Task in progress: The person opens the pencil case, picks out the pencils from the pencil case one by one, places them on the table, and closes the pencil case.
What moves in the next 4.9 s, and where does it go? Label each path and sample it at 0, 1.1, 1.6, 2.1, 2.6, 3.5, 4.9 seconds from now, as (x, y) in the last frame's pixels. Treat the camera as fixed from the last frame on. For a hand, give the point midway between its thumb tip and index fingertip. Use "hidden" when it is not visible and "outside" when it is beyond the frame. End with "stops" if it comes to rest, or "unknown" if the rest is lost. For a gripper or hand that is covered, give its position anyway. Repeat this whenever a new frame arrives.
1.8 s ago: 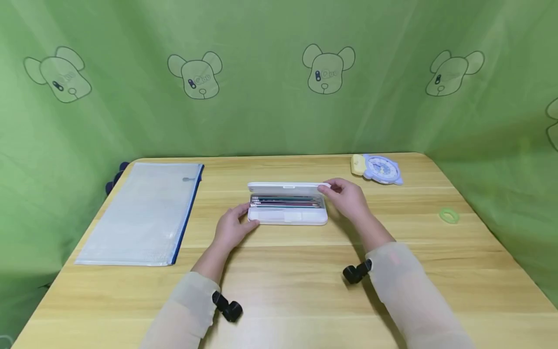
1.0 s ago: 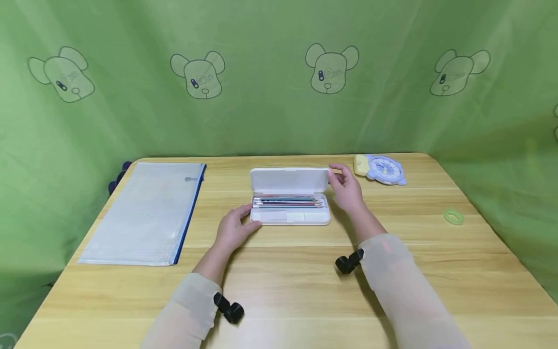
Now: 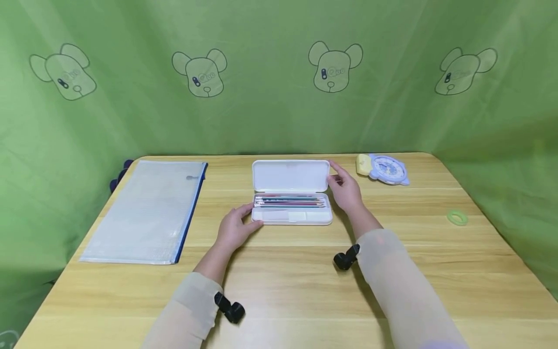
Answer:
red striped pencil: hidden hidden hidden (289, 205) (293, 205) (316, 199) (385, 214)
right hand: (343, 168) (313, 206) (312, 207) (312, 207) (311, 206) (336, 200) (401, 209)

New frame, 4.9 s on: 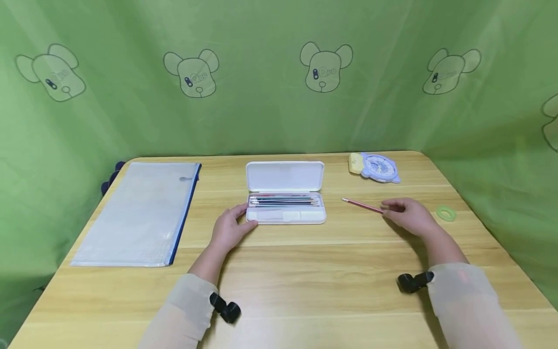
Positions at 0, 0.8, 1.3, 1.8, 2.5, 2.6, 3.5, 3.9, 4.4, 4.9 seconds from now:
green striped pencil: hidden hidden hidden (284, 203) (286, 203) (286, 203) (311, 197) (350, 200) (375, 215) (377, 215)
right hand: (392, 206) (331, 198) (315, 206) (313, 206) (312, 206) (312, 206) (340, 201) (375, 206) (400, 219) (403, 220)

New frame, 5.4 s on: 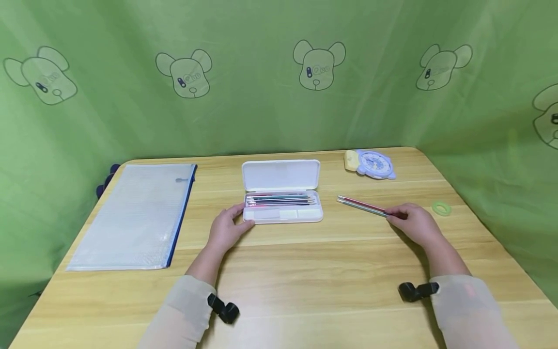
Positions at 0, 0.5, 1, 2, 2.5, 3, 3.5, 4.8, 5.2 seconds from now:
green striped pencil: hidden hidden hidden (285, 198) (289, 191) (327, 196) (364, 209) (373, 216) (374, 216)
right hand: (397, 214) (361, 202) (324, 195) (311, 197) (322, 194) (360, 201) (395, 216) (396, 215) (366, 205)

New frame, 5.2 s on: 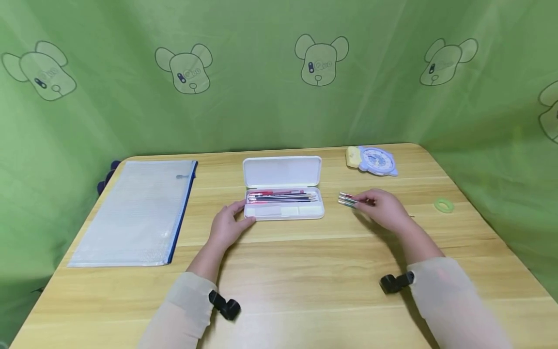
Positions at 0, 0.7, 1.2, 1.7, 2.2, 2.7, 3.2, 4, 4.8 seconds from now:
dark blue striped pencil: hidden hidden (282, 195) (282, 194) (287, 192) (303, 188) (343, 198) (377, 220) (378, 222)
right hand: (367, 202) (324, 192) (316, 194) (315, 196) (319, 193) (341, 192) (380, 205) (409, 226) (402, 219)

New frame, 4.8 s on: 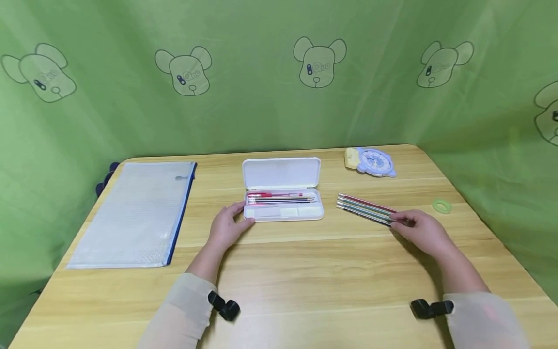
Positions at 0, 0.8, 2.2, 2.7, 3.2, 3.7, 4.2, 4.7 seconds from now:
yellow pencil: hidden hidden hidden (283, 198) (285, 195) (303, 194) (342, 204) (369, 220)
right hand: (401, 220) (337, 194) (313, 197) (312, 197) (314, 196) (335, 196) (374, 211) (399, 223)

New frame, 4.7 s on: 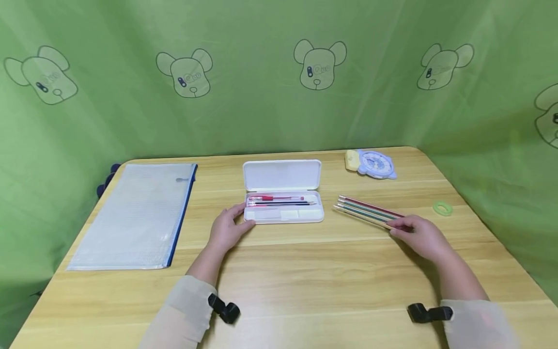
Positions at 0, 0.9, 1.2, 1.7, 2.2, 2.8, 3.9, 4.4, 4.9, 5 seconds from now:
yellow pencil: (370, 222) (373, 226) (393, 234) (393, 234) (393, 234) (393, 234) (393, 234) (393, 234) hidden hidden
dark blue striped pencil: (282, 204) (282, 204) (282, 204) (282, 204) (282, 204) (283, 203) (282, 203) (285, 199) (294, 193) (300, 194)
right hand: (399, 226) (404, 232) (401, 226) (367, 210) (328, 197) (314, 199) (313, 202) (315, 198) (329, 196) (334, 197)

